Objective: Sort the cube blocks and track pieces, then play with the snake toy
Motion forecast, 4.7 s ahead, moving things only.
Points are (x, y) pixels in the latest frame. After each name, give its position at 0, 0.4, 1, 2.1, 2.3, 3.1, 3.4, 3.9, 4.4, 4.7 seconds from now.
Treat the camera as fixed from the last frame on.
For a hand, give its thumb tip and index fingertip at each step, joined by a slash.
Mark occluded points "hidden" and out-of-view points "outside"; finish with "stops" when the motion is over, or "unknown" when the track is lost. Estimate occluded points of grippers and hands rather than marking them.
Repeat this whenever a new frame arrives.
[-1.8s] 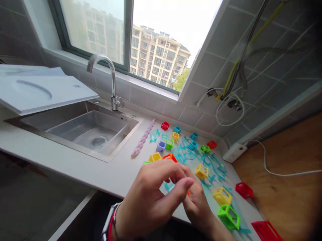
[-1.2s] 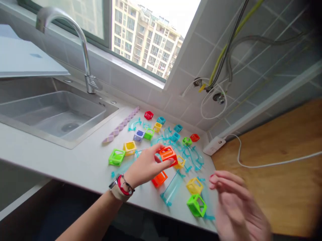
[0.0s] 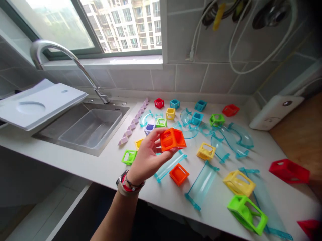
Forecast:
orange cube block: (173, 141) (169, 143) (166, 141) (176, 149) (176, 149) (175, 154) (174, 156) (173, 156) (176, 158) (183, 158)
orange cube block: (179, 175) (176, 175) (198, 181) (198, 156) (197, 156) (194, 158) (194, 158) (193, 160) (194, 161) (200, 162)
left hand: (177, 149)/(172, 134) (171, 153)/(173, 135) (169, 149)/(164, 132) (181, 158)/(179, 139) (181, 158)/(180, 139) (187, 172)/(183, 145) (185, 172)/(181, 145) (186, 174)/(180, 148) (187, 175)/(185, 147) (188, 172)/(191, 149)

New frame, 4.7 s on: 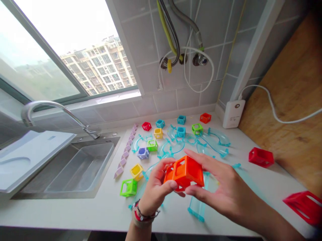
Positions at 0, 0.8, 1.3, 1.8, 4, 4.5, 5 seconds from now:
orange cube block: (171, 174) (146, 157) (160, 166) (211, 201) (173, 209) stops
orange cube block: (189, 173) (118, 158) (159, 175) (227, 201) (171, 202) stops
yellow cube block: (137, 172) (137, 172) (137, 172) (137, 172) (126, 161) (113, 177) hidden
left hand: (177, 185)/(177, 163) (130, 166)/(129, 151) (160, 179)/(155, 163) outside/(217, 208) (126, 168)/(134, 155) (124, 180)/(117, 167) unknown
right hand: (190, 189)/(187, 153) (277, 233)/(265, 223) (261, 239)/(247, 224) (233, 220)/(237, 188) unknown

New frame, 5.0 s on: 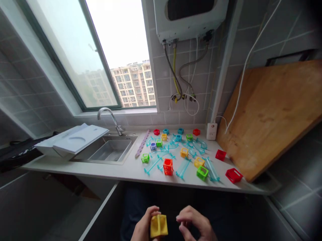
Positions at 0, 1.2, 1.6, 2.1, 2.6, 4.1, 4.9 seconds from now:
yellow cube block: hidden outside outside (158, 228) (161, 223) outside outside
yellow cube block: (184, 153) (184, 153) (184, 153) (184, 146) (190, 188) (184, 226) (181, 240)
right hand: (182, 226)/(177, 222) (194, 167)/(191, 164) (191, 151)/(186, 150) (188, 147)/(187, 147) (193, 190)/(194, 190) outside/(179, 210) (200, 167)/(202, 161)

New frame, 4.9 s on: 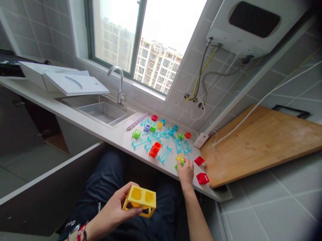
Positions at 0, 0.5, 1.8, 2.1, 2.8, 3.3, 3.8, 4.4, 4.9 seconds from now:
yellow cube block: (134, 199) (134, 198) (131, 195) (130, 195) (132, 189) (131, 194) (132, 195) (129, 194) (120, 195)
yellow cube block: (148, 202) (147, 202) (144, 198) (144, 198) (144, 196) (142, 205) (143, 208) (144, 197) (117, 209)
yellow cube block: (181, 159) (176, 157) (177, 146) (180, 143) (158, 168) (145, 177) (142, 182) (135, 174) (126, 176)
left hand: (142, 211)/(141, 195) (142, 210)/(142, 194) (139, 205)/(139, 192) (139, 205)/(139, 192) (141, 197)/(140, 187) (142, 203)/(140, 193) (142, 193)/(144, 186) (133, 185)/(142, 180) (117, 181)/(133, 185)
right hand: (181, 161)/(184, 158) (179, 160)/(177, 156) (179, 158)/(177, 148) (177, 156)/(179, 146) (166, 167)/(166, 166) (150, 178)/(150, 177) (146, 183)/(146, 182) (160, 180)/(157, 171) outside/(146, 190)

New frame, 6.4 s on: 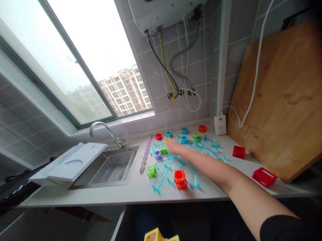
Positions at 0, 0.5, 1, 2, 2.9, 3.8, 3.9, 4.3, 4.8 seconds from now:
yellow cube block: hidden hidden (157, 240) outside outside outside outside outside outside
yellow cube block: (168, 141) (168, 139) (199, 187) outside outside outside outside outside outside
right hand: (167, 149)/(167, 146) (168, 142)/(167, 140) (207, 193)/(202, 186) outside outside/(201, 236) outside outside outside outside

